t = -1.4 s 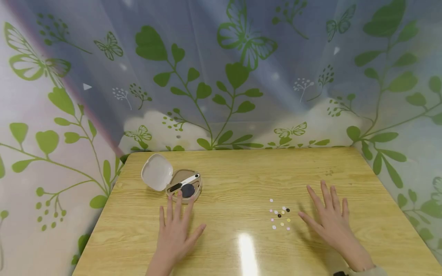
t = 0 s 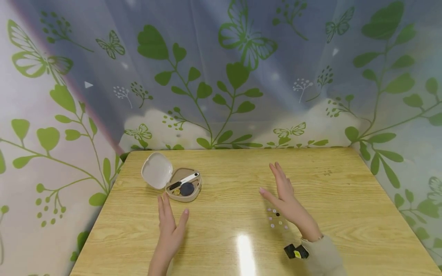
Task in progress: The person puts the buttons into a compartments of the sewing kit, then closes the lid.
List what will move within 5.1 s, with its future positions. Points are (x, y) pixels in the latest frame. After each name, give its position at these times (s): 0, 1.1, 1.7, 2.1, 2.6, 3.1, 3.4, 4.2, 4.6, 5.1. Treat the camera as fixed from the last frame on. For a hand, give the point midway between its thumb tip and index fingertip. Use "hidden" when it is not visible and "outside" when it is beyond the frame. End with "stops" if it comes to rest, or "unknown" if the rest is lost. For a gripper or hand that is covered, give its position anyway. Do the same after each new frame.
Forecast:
beige sewing kit case with hinged lid: (184, 185) (184, 185) (184, 185) (184, 185) (183, 184) (183, 184) (183, 184) (187, 187) (193, 189) (198, 190)
left hand: (178, 197) (176, 197) (174, 195) (174, 193) (177, 190) (179, 190) (179, 191) (184, 193) (188, 194) (193, 194)
right hand: (263, 174) (226, 171) (211, 170) (207, 169) (202, 169) (198, 172) (199, 172) (204, 179) (208, 181) (213, 184)

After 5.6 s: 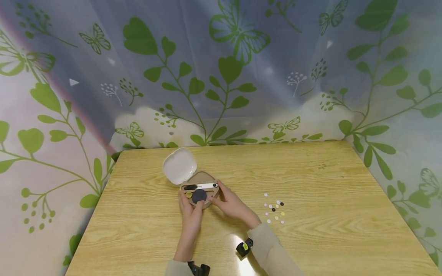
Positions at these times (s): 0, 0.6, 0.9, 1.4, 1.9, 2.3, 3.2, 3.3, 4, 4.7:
beige sewing kit case with hinged lid: (200, 189) (206, 190) (210, 192) (213, 194) (218, 197) (222, 200) (230, 208) (232, 210) (234, 214) (234, 214)
left hand: (193, 192) (197, 193) (200, 192) (202, 194) (206, 195) (209, 198) (218, 203) stops
right hand: (215, 185) (222, 188) (225, 190) (227, 195) (232, 199) (236, 203) (243, 212) (244, 213) (247, 219) (263, 201)

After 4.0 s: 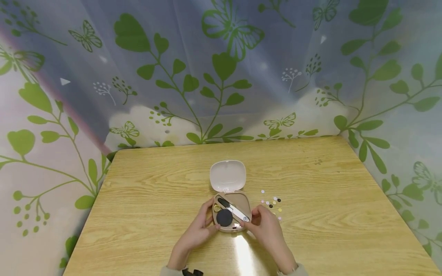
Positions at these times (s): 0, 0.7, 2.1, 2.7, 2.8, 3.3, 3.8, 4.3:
right hand: (244, 216) (260, 198) (272, 182) (265, 184) (263, 184) (262, 186) stops

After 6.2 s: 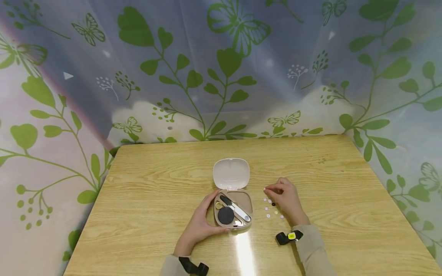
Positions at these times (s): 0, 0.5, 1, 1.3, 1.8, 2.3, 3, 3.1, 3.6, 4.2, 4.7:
small white button: (264, 189) (263, 185) (256, 182) (250, 182) (239, 186) (232, 191) stops
right hand: (263, 188) (263, 184) (256, 181) (251, 182) (240, 186) (232, 190) (231, 192) (231, 192) (234, 190) (257, 184) (268, 186)

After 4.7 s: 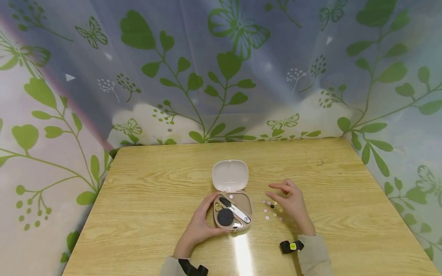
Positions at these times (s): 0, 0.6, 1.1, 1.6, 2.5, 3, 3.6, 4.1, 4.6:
small pale pink button: (264, 202) (264, 202) (264, 202) (262, 201) (260, 199) (257, 191) (243, 190) (235, 195) (234, 195)
right hand: (267, 188) (263, 195) (262, 199) (261, 198) (260, 195) (256, 190) (244, 189) (235, 193) (234, 194)

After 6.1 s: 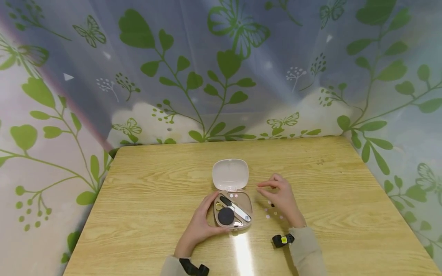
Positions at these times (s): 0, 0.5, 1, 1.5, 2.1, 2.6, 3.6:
small white button: (269, 202) (269, 202) (269, 202) (268, 201) (267, 199) (262, 192) (243, 191)
right hand: (257, 186) (265, 190) (267, 198) (266, 199) (266, 197) (262, 190) (244, 190)

